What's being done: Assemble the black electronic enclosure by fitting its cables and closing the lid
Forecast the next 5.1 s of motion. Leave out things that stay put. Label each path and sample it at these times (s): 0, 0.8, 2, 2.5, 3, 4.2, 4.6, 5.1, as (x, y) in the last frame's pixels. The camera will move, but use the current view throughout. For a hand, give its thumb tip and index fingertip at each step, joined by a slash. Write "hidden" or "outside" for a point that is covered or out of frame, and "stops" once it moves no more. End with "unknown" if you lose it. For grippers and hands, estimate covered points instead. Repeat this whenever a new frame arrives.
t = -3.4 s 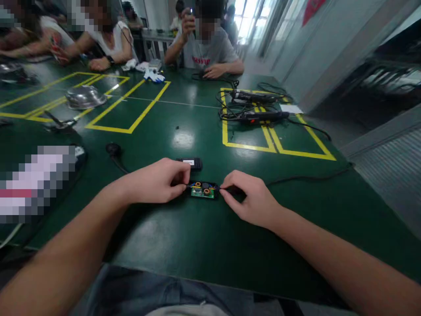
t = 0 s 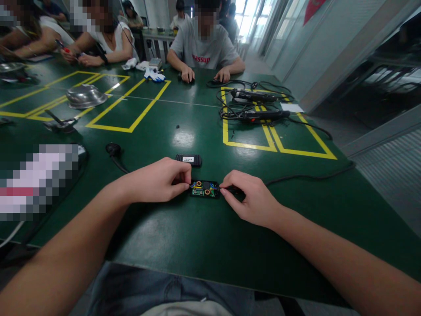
black enclosure lid with white label: (188, 161) (189, 163) (205, 185) (195, 158) (190, 162) (189, 162) (203, 173) (205, 186)
left hand: (188, 189)/(186, 192) (187, 168)/(192, 159) (199, 194)/(209, 183) (192, 167)/(196, 152) (192, 174)/(187, 170) (191, 172)/(191, 172) (200, 181)/(207, 167) (201, 193)/(209, 183)
right hand: (223, 190)/(221, 194) (222, 190)/(222, 194) (216, 194)/(213, 184) (218, 196)/(215, 170) (221, 190)/(218, 190) (224, 189)/(222, 191) (229, 191)/(224, 171) (217, 195)/(214, 183)

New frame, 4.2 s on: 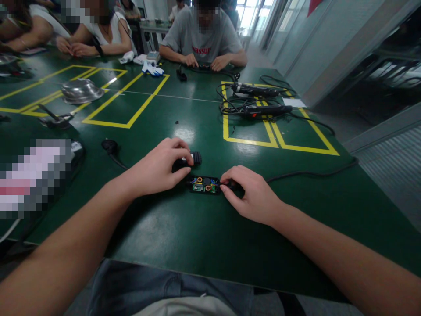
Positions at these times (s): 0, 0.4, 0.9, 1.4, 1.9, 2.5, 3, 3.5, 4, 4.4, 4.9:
black enclosure lid with white label: (188, 159) (202, 169) (204, 183) (206, 181) (205, 181) (204, 169) (193, 158) stops
left hand: (190, 169)/(190, 168) (199, 178)/(206, 163) (200, 190)/(208, 180) (202, 189)/(209, 178) (201, 189)/(209, 179) (203, 177)/(206, 164) (189, 163)/(192, 158) (196, 174)/(189, 173) (194, 180)/(188, 184) (188, 181)/(184, 184) (189, 165)/(193, 147)
right hand: (223, 185)/(221, 187) (229, 187)/(223, 168) (217, 192)/(213, 180) (214, 190)/(215, 181) (215, 189)/(215, 182) (218, 188)/(219, 171) (222, 186)/(221, 185) (222, 187)/(220, 185) (223, 183)/(223, 188) (227, 183)/(226, 189) (227, 181)/(227, 183)

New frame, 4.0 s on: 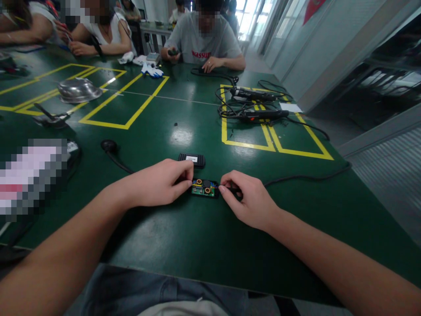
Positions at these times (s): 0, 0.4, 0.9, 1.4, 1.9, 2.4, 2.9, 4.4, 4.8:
black enclosure lid with white label: (191, 160) (191, 160) (191, 160) (205, 185) (204, 186) (204, 185) (195, 163) (191, 161) (192, 161)
left hand: (192, 183)/(186, 187) (186, 183)/(182, 187) (188, 168)/(192, 149) (197, 194)/(207, 183) (196, 194)/(204, 183) (197, 193)/(204, 184) (192, 170)/(197, 159) (187, 166)/(194, 155) (187, 166)/(194, 156)
right hand: (221, 187)/(221, 191) (225, 186)/(224, 192) (225, 184)/(225, 186) (224, 185)/(220, 181) (211, 195)/(212, 185) (211, 195)/(212, 186) (216, 194)/(217, 182) (220, 191)/(216, 180) (220, 191)/(216, 179)

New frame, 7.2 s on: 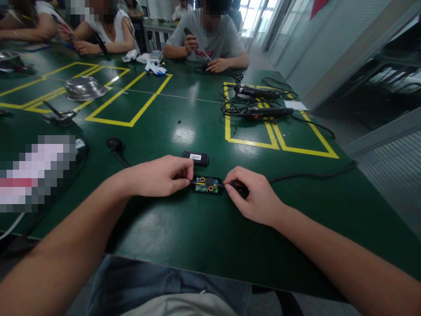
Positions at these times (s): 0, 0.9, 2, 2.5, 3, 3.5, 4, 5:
black enclosure lid with white label: (195, 158) (195, 158) (206, 183) (206, 182) (196, 157) (195, 157) (195, 157) (202, 163)
left hand: (190, 185)/(187, 184) (190, 180)/(186, 184) (203, 191)/(209, 180) (203, 190)/(210, 176) (191, 163)/(195, 153) (192, 191)/(186, 186) (188, 188)/(182, 190) (199, 171)/(201, 159)
right hand: (228, 186)/(226, 190) (224, 186)/(224, 192) (214, 191)/(216, 181) (215, 190)/(218, 183) (224, 187)/(222, 182) (223, 189)/(223, 189) (229, 187)/(228, 192) (229, 192)/(223, 172)

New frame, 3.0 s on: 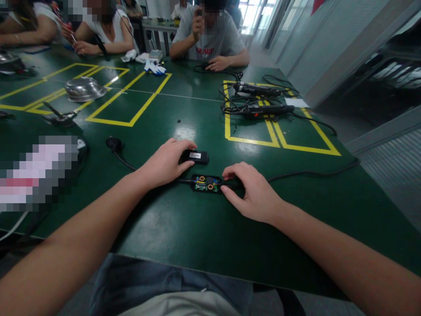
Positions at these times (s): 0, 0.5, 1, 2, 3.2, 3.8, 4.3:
black enclosure lid with white label: (195, 156) (194, 156) (194, 156) (201, 162) (207, 181) (193, 156) (193, 155)
left hand: (191, 162)/(195, 152) (192, 191)/(186, 185) (187, 187)/(181, 190) (199, 170)/(201, 158) (206, 191)/(209, 180) (191, 160)/(197, 150) (192, 162)/(191, 155)
right hand: (223, 186)/(222, 181) (223, 188)/(223, 188) (229, 186)/(227, 191) (229, 191)/(222, 171) (219, 194)/(217, 178) (223, 192)/(229, 189) (223, 193)/(227, 189)

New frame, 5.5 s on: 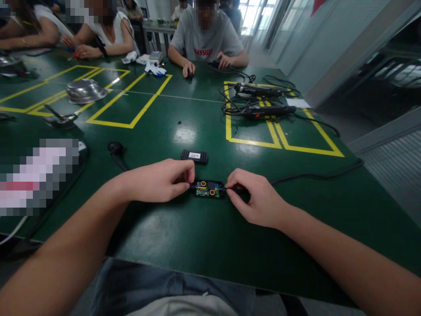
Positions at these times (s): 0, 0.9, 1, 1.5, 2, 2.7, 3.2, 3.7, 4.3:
black enclosure lid with white label: (195, 156) (194, 142) (193, 142) (197, 156) (209, 188) (209, 188) (209, 187) (209, 187) (198, 156)
left hand: (189, 189)/(188, 189) (194, 163)/(197, 142) (192, 158)/(193, 139) (196, 164)/(196, 155) (206, 195)/(216, 185) (207, 197)/(211, 186) (207, 197)/(211, 187) (203, 196)/(201, 185) (197, 163)/(196, 153)
right hand: (230, 190)/(229, 195) (228, 190)/(228, 194) (228, 190)/(227, 194) (231, 190)/(226, 184) (220, 197)/(217, 183) (218, 197)/(217, 188) (218, 196)/(217, 188) (218, 196)/(217, 187) (223, 191)/(221, 164)

